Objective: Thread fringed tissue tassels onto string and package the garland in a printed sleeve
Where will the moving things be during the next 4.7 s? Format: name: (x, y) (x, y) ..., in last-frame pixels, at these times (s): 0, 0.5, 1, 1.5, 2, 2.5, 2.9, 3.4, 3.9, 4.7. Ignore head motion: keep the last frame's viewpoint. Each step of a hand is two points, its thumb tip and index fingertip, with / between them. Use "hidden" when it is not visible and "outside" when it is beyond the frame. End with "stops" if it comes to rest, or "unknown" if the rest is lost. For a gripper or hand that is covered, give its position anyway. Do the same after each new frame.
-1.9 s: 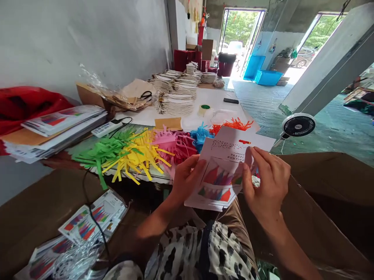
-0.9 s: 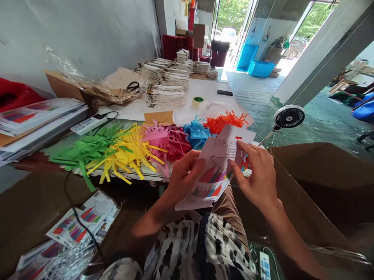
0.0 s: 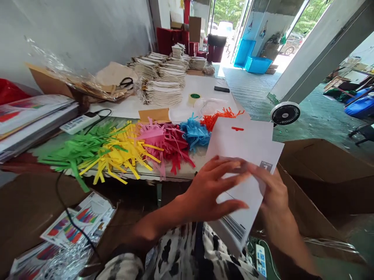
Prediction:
white printed packaging sleeve: (241, 177) (221, 163) (216, 162) (214, 159) (219, 164) (217, 162) (217, 186) (214, 198) (210, 180) (205, 170)
left hand: (249, 211)/(254, 176) (215, 162)/(213, 156) (215, 158)/(215, 155) (214, 153)/(215, 148) (212, 154)/(213, 150) (214, 158)/(214, 149) (222, 172)/(216, 144) (211, 161)/(216, 156) (189, 158)/(193, 155) (186, 154)/(186, 148)
right hand: (245, 162)/(238, 153) (244, 160)/(258, 142) (237, 161)/(239, 155) (237, 157)/(234, 140) (268, 141)/(261, 140) (230, 155)/(238, 137) (219, 158)/(226, 162) (210, 157)/(213, 152) (229, 160)/(217, 153) (234, 167)/(217, 162)

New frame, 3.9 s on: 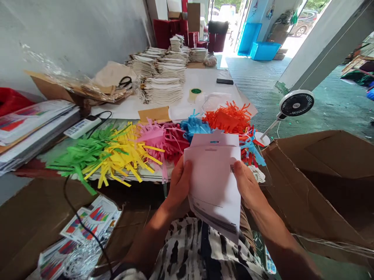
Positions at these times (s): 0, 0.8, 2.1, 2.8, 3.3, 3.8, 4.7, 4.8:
white printed packaging sleeve: (213, 184) (208, 173) (176, 140) (183, 148) (202, 151) (200, 146) (198, 155) (200, 155)
left hand: (190, 161)/(195, 156) (187, 156)/(187, 149) (162, 150)/(163, 145) (168, 153)/(168, 148) (172, 149)/(186, 141) (177, 151)/(181, 148) (178, 158)/(191, 151) (181, 160)/(191, 153)
right hand: (234, 162)/(220, 153) (239, 170)/(221, 163) (217, 173)/(220, 169) (218, 173)/(216, 168) unknown

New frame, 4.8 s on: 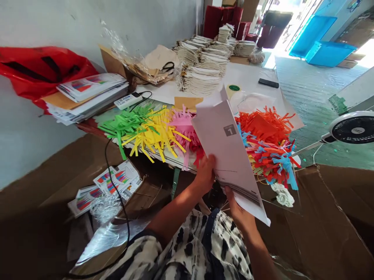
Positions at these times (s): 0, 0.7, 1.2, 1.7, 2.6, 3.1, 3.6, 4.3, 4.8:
white printed packaging sleeve: (228, 154) (223, 157) (237, 182) (236, 191) (231, 197) (234, 192) (224, 178) (235, 182) (235, 191)
left hand: (211, 153)/(218, 149) (205, 157)/(208, 162) (216, 177)/(216, 183) (215, 169)/(210, 180) (209, 176)/(205, 169) (216, 165)/(206, 165) (199, 151)/(207, 153) (206, 158)/(214, 165) (216, 170)/(209, 161)
right hand: (226, 192)/(228, 182) (270, 197)/(263, 182) (257, 180)/(248, 179) (266, 184)/(257, 191) (255, 183)/(270, 180) (258, 183)/(266, 179) (238, 190)/(253, 174) (258, 188)/(264, 170) (257, 187)/(270, 173)

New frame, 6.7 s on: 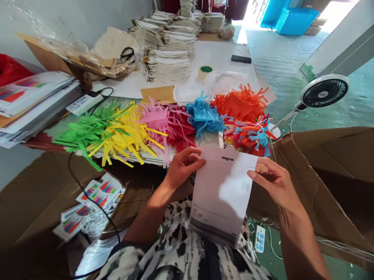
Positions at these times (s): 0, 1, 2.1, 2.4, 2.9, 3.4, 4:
white printed packaging sleeve: (222, 193) (227, 204) (232, 202) (234, 200) (231, 202) (231, 203) (231, 206)
left hand: (207, 162)/(203, 156) (220, 167)/(221, 158) (229, 182)/(231, 183) (228, 180)/(232, 184) (229, 192)/(234, 191) (235, 202)/(233, 187) (233, 208)/(233, 197)
right hand: (248, 175)/(246, 163) (241, 177)/(237, 170) (238, 186)/(231, 160) (239, 183)/(234, 160) (241, 186)/(235, 169) (239, 190)/(228, 171) (241, 186)/(232, 173)

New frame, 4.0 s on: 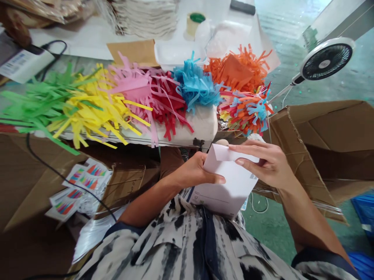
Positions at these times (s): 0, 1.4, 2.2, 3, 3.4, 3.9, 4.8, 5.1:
white printed packaging sleeve: (226, 181) (222, 180) (221, 179) (214, 175) (185, 137) (196, 112) (187, 101) (187, 101)
tan sticker backing sheet: (133, 54) (133, 54) (133, 54) (133, 54) (133, 54) (138, 60) outside (178, 39)
left hand: (228, 183)/(227, 172) (228, 176)/(223, 169) (225, 175)/(223, 166) (212, 145)/(209, 147) (156, 80)/(177, 89) (115, 50)/(110, 58) outside (139, 55)/(135, 43)
right hand: (237, 161)/(228, 148) (233, 163)/(220, 148) (232, 162)/(222, 147) (219, 149)/(222, 152) (196, 75)/(198, 87) (199, 55)/(204, 68) (192, 49)/(193, 51) (213, 41)/(206, 52)

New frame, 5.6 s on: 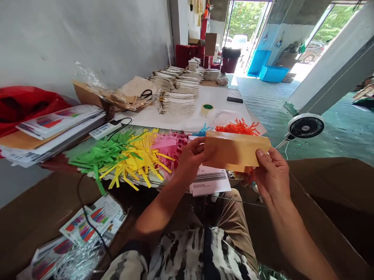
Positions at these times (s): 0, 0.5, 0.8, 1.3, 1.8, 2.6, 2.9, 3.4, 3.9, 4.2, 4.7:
white printed packaging sleeve: (209, 177) (209, 177) (209, 177) (209, 177) (209, 177) (209, 165) (211, 162) (205, 163) (209, 161) (216, 166) (221, 167)
tan sticker backing sheet: (235, 151) (248, 154) (241, 160) (240, 158) (167, 115) (163, 127) stops
left hand: (218, 149)/(214, 139) (246, 153)/(242, 149) (249, 153)/(246, 153) (240, 146)/(240, 153) (155, 96)/(152, 99) (198, 137)/(190, 140) (201, 125)/(196, 129) (198, 125)/(189, 119) (206, 133)/(209, 138) (218, 135)/(219, 141) (227, 136)/(225, 144)
right hand: (256, 150)/(257, 144) (278, 156)/(289, 137) (262, 160)/(258, 151) (257, 163)/(255, 160) (241, 144)/(243, 145) (216, 154)/(217, 157) (226, 147)/(227, 147) (227, 128)/(225, 128) (235, 128)/(232, 125) (226, 142)/(227, 144) (232, 141)/(232, 143)

